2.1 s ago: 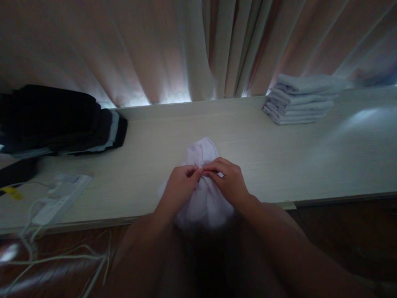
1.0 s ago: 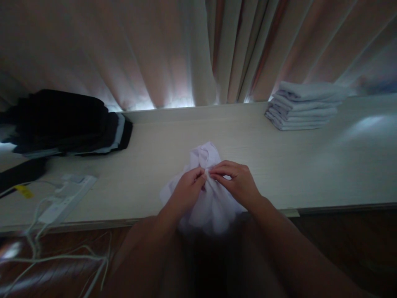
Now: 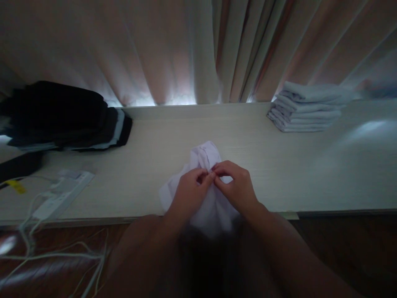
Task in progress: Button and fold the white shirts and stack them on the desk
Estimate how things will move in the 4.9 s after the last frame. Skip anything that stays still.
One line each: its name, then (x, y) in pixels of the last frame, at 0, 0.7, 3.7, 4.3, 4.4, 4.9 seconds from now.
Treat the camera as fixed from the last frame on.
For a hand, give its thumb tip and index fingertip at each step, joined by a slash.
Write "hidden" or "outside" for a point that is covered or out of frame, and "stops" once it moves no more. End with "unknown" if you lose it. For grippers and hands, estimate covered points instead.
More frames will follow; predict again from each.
white long-sleeved shirt: (210, 203) (211, 202) (244, 239) hidden hidden hidden
left hand: (210, 174)/(213, 180) (205, 174)/(210, 178) (231, 247)/(237, 224) unknown
right hand: (215, 176)/(212, 175) (211, 173)/(210, 173) (234, 180)/(234, 178) unknown

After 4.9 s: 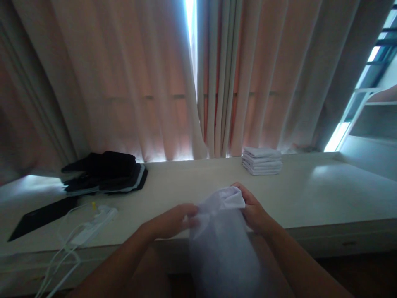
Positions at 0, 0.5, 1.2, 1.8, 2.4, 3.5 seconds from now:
white long-sleeved shirt: (222, 244) (215, 250) (186, 260) (198, 246) (212, 232) (206, 219)
left hand: (199, 221)/(198, 223) (182, 223)/(180, 226) (177, 227)/(173, 223) (177, 223)/(174, 218) (192, 204)/(195, 200) (202, 189)/(202, 182)
right hand: (228, 202)/(231, 199) (231, 209)/(226, 189) (210, 246)/(205, 236) (213, 207)/(217, 206) (224, 200)/(220, 194) (206, 183)/(208, 178)

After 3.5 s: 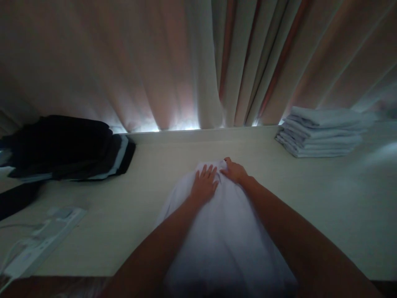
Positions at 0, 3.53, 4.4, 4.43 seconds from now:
white long-sleeved shirt: (220, 232) (228, 232) (211, 231) (212, 231)
left hand: (215, 182)/(215, 169) (164, 210)/(158, 208) (136, 216)/(136, 216) (137, 216)/(136, 215)
right hand: (221, 170)/(225, 162) (352, 139)/(346, 148) (228, 217)/(223, 197) (229, 219)/(224, 199)

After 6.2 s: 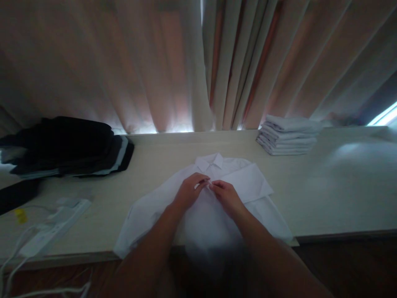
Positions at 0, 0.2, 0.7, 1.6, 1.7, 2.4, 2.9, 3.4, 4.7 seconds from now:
left hand: (205, 182)/(209, 180) (204, 185)/(208, 183) (206, 186)/(204, 186) (198, 184)/(196, 183) (197, 184)/(195, 184) (203, 189)/(196, 185) (201, 189)/(194, 187) (204, 186)/(193, 182) (201, 185)/(192, 183)
right hand: (210, 185)/(209, 186) (209, 185)/(208, 186) (216, 179)/(215, 182) (204, 191)/(198, 188) (204, 191)/(197, 188) (204, 189)/(200, 190) (205, 189)/(201, 187) stops

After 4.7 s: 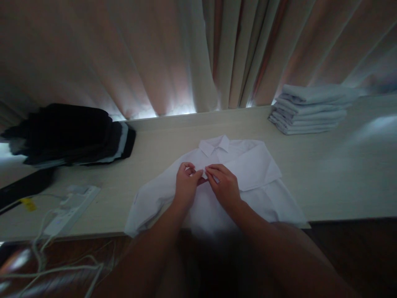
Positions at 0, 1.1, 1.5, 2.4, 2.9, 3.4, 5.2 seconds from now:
white long-sleeved shirt: (212, 197) (212, 196) (213, 195) (212, 196) (213, 196) (213, 196) (226, 191)
right hand: (209, 173)/(204, 170) (212, 171)/(208, 169) (212, 170)/(209, 169) (209, 172)/(206, 171) (209, 172)/(209, 171) (209, 172)/(208, 172) (196, 187)/(196, 189)

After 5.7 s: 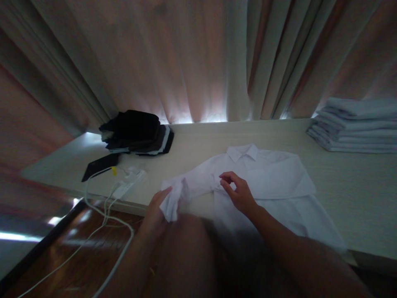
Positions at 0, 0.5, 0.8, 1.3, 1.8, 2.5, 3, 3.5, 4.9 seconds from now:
right hand: (222, 182)/(220, 180) (225, 179)/(226, 171) (225, 179)/(222, 177) (220, 181)/(219, 177) (226, 178)/(227, 177) (225, 179)/(222, 180) (226, 180)/(223, 178) (225, 180)/(220, 179) (227, 182)/(224, 182)

